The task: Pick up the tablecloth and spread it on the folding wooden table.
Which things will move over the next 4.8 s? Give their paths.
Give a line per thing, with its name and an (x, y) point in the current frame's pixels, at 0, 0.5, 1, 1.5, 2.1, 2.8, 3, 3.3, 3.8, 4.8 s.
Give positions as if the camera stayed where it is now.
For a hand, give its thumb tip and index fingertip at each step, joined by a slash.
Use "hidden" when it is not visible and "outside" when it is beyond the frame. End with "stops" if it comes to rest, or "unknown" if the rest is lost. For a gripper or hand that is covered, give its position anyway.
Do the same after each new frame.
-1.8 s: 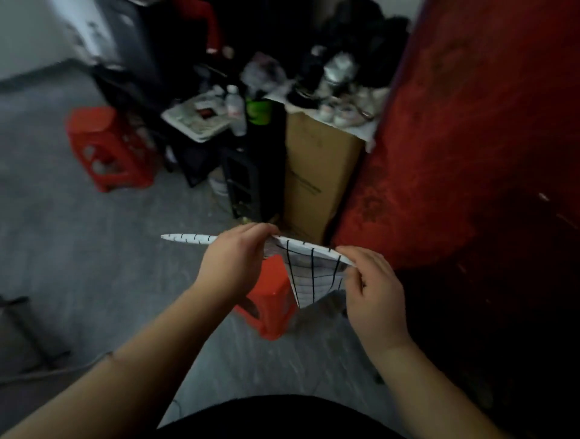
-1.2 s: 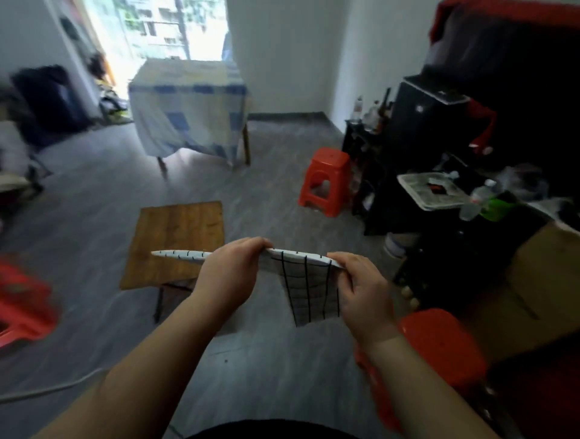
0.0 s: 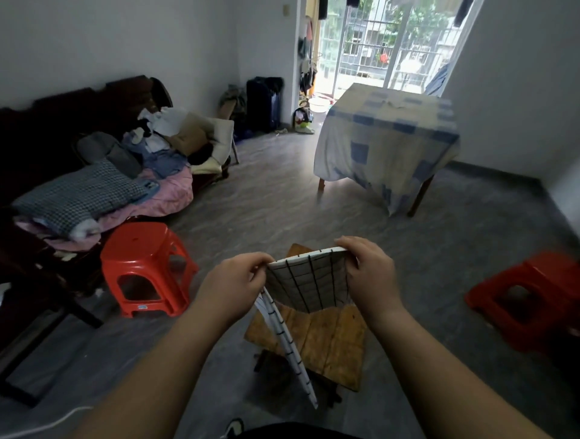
white grid-pattern tablecloth: (295, 290) (260, 252) (304, 218) (319, 229) (309, 232) (296, 233) (294, 239) (299, 232) (294, 207) (275, 209)
left hand: (262, 271)/(273, 260) (282, 229)/(291, 215) (301, 202)/(308, 197) (341, 187)/(346, 191) (298, 175)/(303, 187) (317, 212)/(325, 189) (308, 210)/(319, 194) (301, 198)/(313, 188) (291, 149)/(296, 143) (254, 139)/(253, 139)
right hand: (345, 257)/(336, 243) (292, 213)/(286, 194) (333, 189)/(321, 200) (339, 186)/(334, 184) (354, 189)/(353, 185) (320, 200)/(318, 201) (315, 207)/(312, 198) (339, 211)/(333, 200) (342, 189)/(339, 182) (348, 172)/(346, 173)

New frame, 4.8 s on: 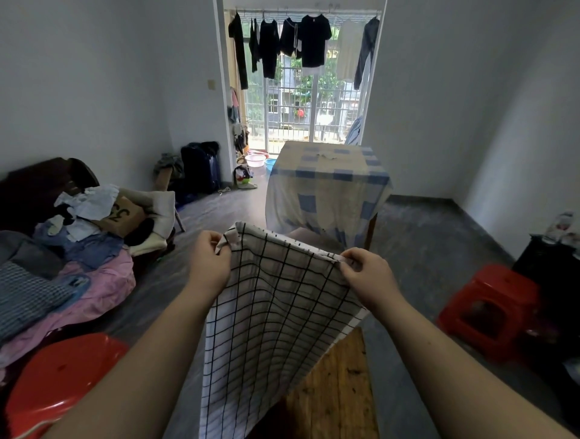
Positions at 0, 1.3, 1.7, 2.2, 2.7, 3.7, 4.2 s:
white grid-pattern tablecloth: (267, 321) (285, 311) (276, 330) (302, 315) (308, 289) (344, 296) (350, 286)
left hand: (227, 242)/(226, 242) (281, 252)/(281, 250) (287, 254)/(293, 249) (296, 313)/(291, 296) (282, 264)/(284, 264) (316, 300)/(320, 293) (266, 242)/(267, 246)
right hand: (339, 261)/(337, 262) (332, 259)/(339, 216) (297, 254)/(281, 230) (333, 182)/(329, 184) (375, 221)/(366, 200) (367, 197)/(366, 200) (411, 235)/(408, 219)

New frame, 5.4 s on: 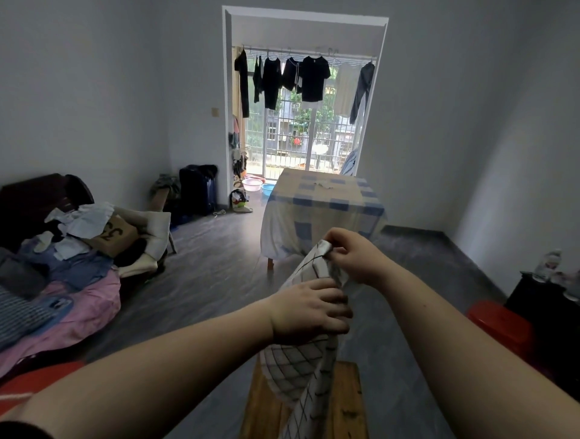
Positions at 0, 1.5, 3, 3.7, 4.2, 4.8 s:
white grid-pattern tablecloth: (304, 353) (353, 342) (290, 368) (280, 363) (295, 320) (324, 229)
left hand: (333, 320)/(346, 324) (307, 276)/(304, 272) (212, 249)/(209, 251) (202, 233)/(204, 236) (234, 215)/(234, 216) (276, 146)/(274, 148)
right hand: (324, 254)/(322, 252) (386, 260)/(375, 256) (404, 278)/(415, 283) (407, 268)/(408, 269) (396, 244)/(393, 246) (405, 170)/(402, 173)

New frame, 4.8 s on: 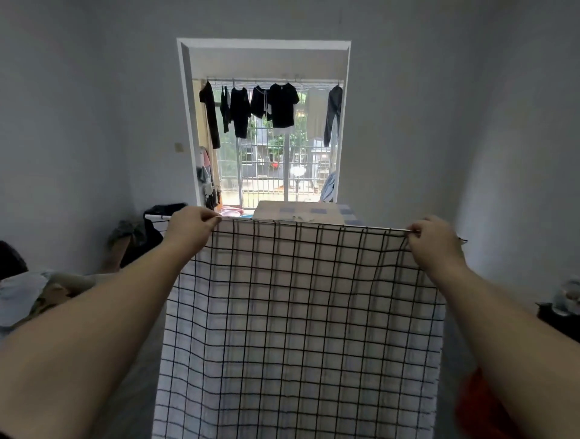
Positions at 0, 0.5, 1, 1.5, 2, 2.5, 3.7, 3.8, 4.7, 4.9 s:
white grid-pattern tablecloth: (304, 339) (296, 313) (296, 340) outside outside outside outside outside outside outside
left hand: (218, 215)/(217, 216) (208, 196)/(207, 196) (181, 304)/(181, 298) outside outside outside outside outside outside outside
right hand: (412, 233)/(408, 235) (421, 219)/(416, 216) (452, 331)/(443, 324) outside outside outside outside outside outside outside

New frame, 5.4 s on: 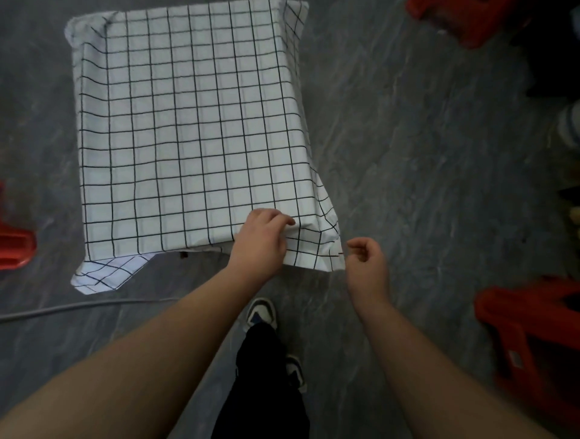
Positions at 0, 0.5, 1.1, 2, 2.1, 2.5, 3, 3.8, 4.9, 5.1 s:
white grid-pattern tablecloth: (195, 140) (195, 141) (196, 144) (195, 138) (193, 132) (193, 132) (193, 132) (189, 131) (202, 131) (208, 131)
left hand: (278, 236)/(289, 221) (310, 233)/(317, 216) (312, 225)/(315, 219) (312, 225)/(316, 221) (312, 224)/(320, 211) (298, 227)/(295, 185) (187, 257)/(161, 221) (87, 288)/(68, 268) (99, 260)/(104, 241) (106, 262)/(113, 246)
right hand: (349, 257)/(347, 246) (329, 247)/(333, 246) (344, 261)/(338, 258) (345, 245)/(340, 239) (343, 248)/(344, 231) (328, 235)/(318, 201) (218, 244)/(200, 209) (95, 265)/(73, 240) (117, 257)/(79, 237) (124, 258)/(83, 238)

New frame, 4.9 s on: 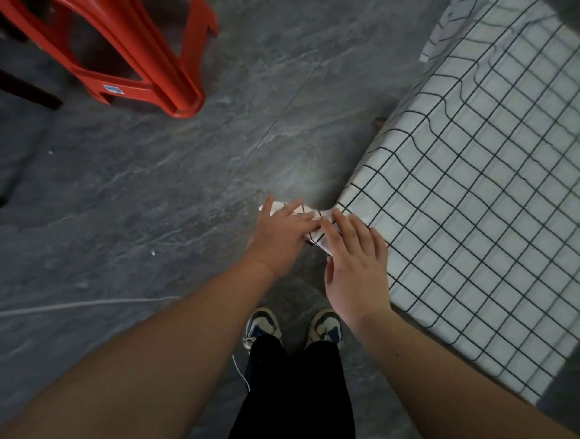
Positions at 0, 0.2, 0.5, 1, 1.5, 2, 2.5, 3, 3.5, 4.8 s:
white grid-pattern tablecloth: (485, 195) (482, 195) (484, 193) (498, 195) stops
left hand: (304, 232)/(320, 217) (299, 232)/(314, 221) (284, 240)/(293, 234) (296, 254)/(324, 197) (340, 256)/(359, 197) (412, 243)/(426, 207) (406, 240)/(418, 203) (408, 241)/(415, 202) (364, 203)/(369, 157) outside
right hand: (336, 258)/(331, 215) (337, 262)/(331, 218) (336, 267)/(330, 219) (350, 267)/(370, 223) (410, 284)/(426, 247) (506, 308)/(533, 284) (499, 306)/(530, 284) (501, 307)/(532, 279) (462, 261)/(490, 223) (458, 28)/(499, 21)

